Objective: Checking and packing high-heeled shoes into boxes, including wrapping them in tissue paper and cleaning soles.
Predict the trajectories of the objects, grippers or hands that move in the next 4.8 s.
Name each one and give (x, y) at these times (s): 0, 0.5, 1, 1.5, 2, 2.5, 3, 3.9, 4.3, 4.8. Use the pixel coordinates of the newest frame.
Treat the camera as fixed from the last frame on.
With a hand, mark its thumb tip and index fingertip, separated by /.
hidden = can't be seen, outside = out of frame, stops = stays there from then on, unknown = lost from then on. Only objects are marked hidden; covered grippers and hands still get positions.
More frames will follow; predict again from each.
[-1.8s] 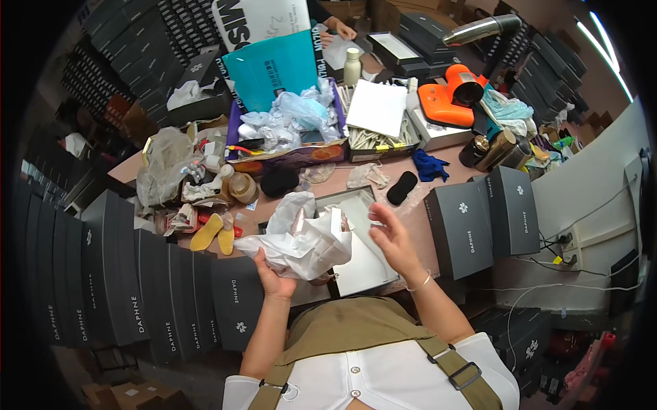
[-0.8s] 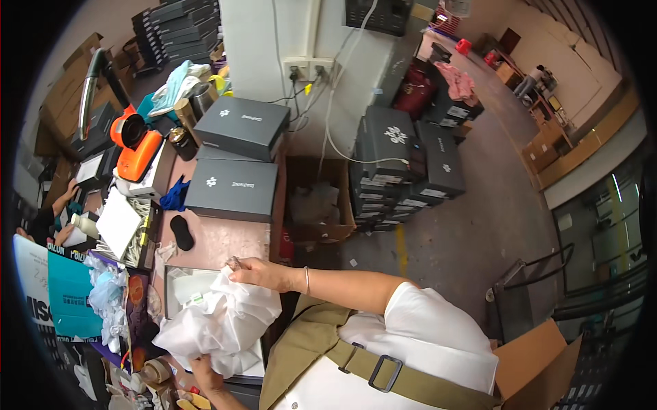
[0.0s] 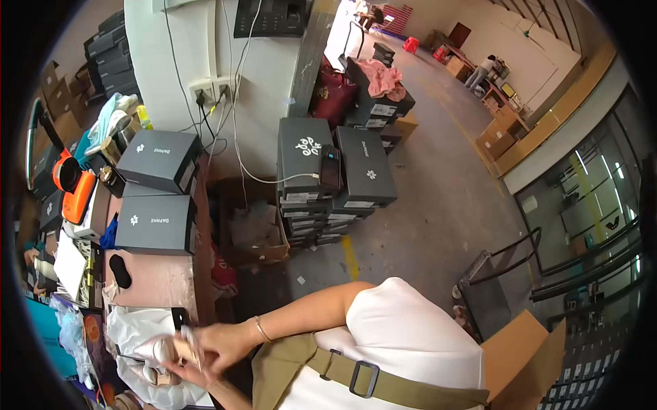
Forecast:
pink glitter high-heeled shoe: (183, 352) (172, 367) (146, 370) (138, 370) (138, 365) (146, 374) (137, 374) (127, 374) (133, 375) (140, 370)
white toe shaper insert: hidden hidden hidden hidden (147, 365) (137, 343) (137, 343) (137, 343) (133, 343) (147, 368)
left hand: (164, 358)/(176, 335) (154, 372)/(165, 351) (138, 386)/(142, 365) (147, 389)/(149, 367) (148, 379)/(151, 357) (159, 388)/(158, 366) (145, 383)/(147, 362) (130, 373)/(130, 363) (135, 384)/(134, 361) (149, 379)/(152, 360)
right hand: (209, 373)/(190, 352) (166, 360)/(156, 353) (133, 353)/(126, 347) (153, 390)/(159, 380) (154, 362)/(150, 366) (142, 327)/(139, 324) (145, 381)/(155, 373) (154, 392)/(148, 382) (148, 345)/(141, 346) (162, 366)/(157, 366)

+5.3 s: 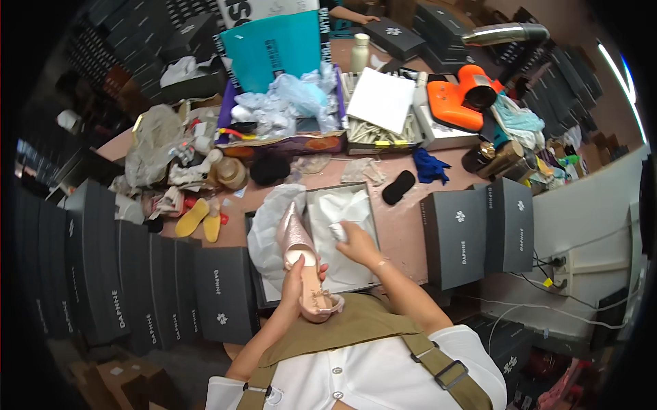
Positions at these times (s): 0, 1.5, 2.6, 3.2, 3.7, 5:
pink glitter high-heeled shoe: (305, 266) (328, 248) (368, 262) (329, 224) stops
pink glitter high-heeled shoe: hidden (294, 243) (288, 258) (297, 239) (294, 246) (351, 228)
white shoe dust bag: (267, 234) (267, 234) (267, 234) (267, 234) (267, 234) (281, 245)
black oval shoe brush: (398, 188) (398, 188) (398, 188) (384, 186) (314, 206) (406, 182)
left hand: (300, 255)/(318, 258) (291, 260)/(299, 252) (293, 262)/(295, 256) (312, 248)/(310, 247) (310, 259)/(308, 256) (286, 183)/(280, 192)
right hand: (340, 242)/(344, 220) (342, 267)/(330, 259) (354, 236)/(361, 229) (388, 196)/(385, 176) (337, 219)/(319, 208) (377, 265)/(353, 237)

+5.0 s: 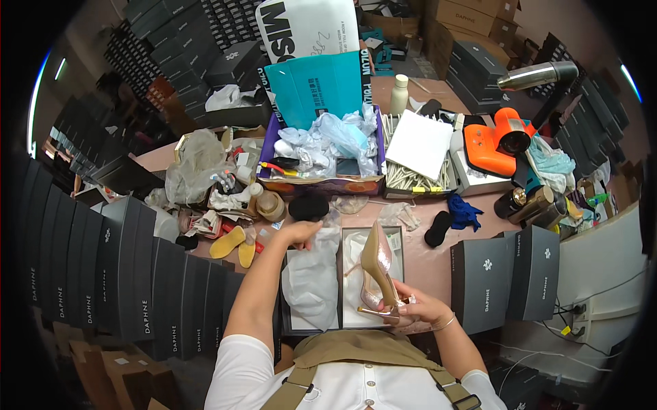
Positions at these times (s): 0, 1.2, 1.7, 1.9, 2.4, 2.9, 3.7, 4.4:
pink glitter high-heeled shoe: (359, 277) (359, 277) (359, 277) (359, 277) (359, 277) (341, 286) (454, 323) outside
pink glitter high-heeled shoe: (380, 277) (385, 318) hidden hidden hidden hidden hidden hidden
white shoe dust bag: (359, 256) (359, 256) (359, 256) (359, 256) (359, 256) (359, 256) (359, 256) (433, 327)
white shoe dust bag: (312, 279) (366, 278) (394, 290) (384, 285) (307, 300) (315, 290) stops
left hand: (323, 222)/(317, 229) (349, 289)/(359, 275) (391, 359)/(410, 352) (380, 370)/(398, 365) (304, 312)/(312, 308) (345, 300)/(357, 293) (401, 276)/(401, 248) (390, 333)/(395, 332)
right hand: (400, 311)/(382, 281) (421, 339)/(382, 321) (388, 292)/(382, 277) (363, 285)/(366, 268) (349, 304)/(356, 296) (354, 320)/(357, 320) (424, 361)/(422, 325) outside/(419, 394)

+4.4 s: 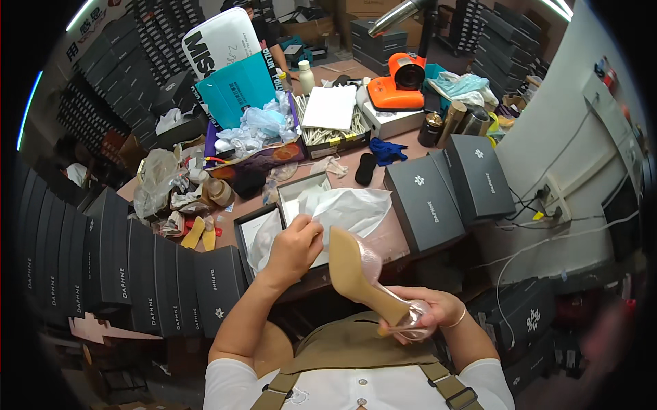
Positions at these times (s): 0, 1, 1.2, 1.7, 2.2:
white shoe dust bag: (347, 210) (444, 365) (442, 380) (373, 323) (402, 264)
left hand: (317, 235)/(320, 231) outside outside (365, 350)/(362, 329) (386, 306)/(374, 271)
right hand: (424, 325)/(373, 294) (459, 388)/(451, 370) (450, 397)/(441, 378) (363, 354)/(364, 334) (400, 265)/(399, 253)

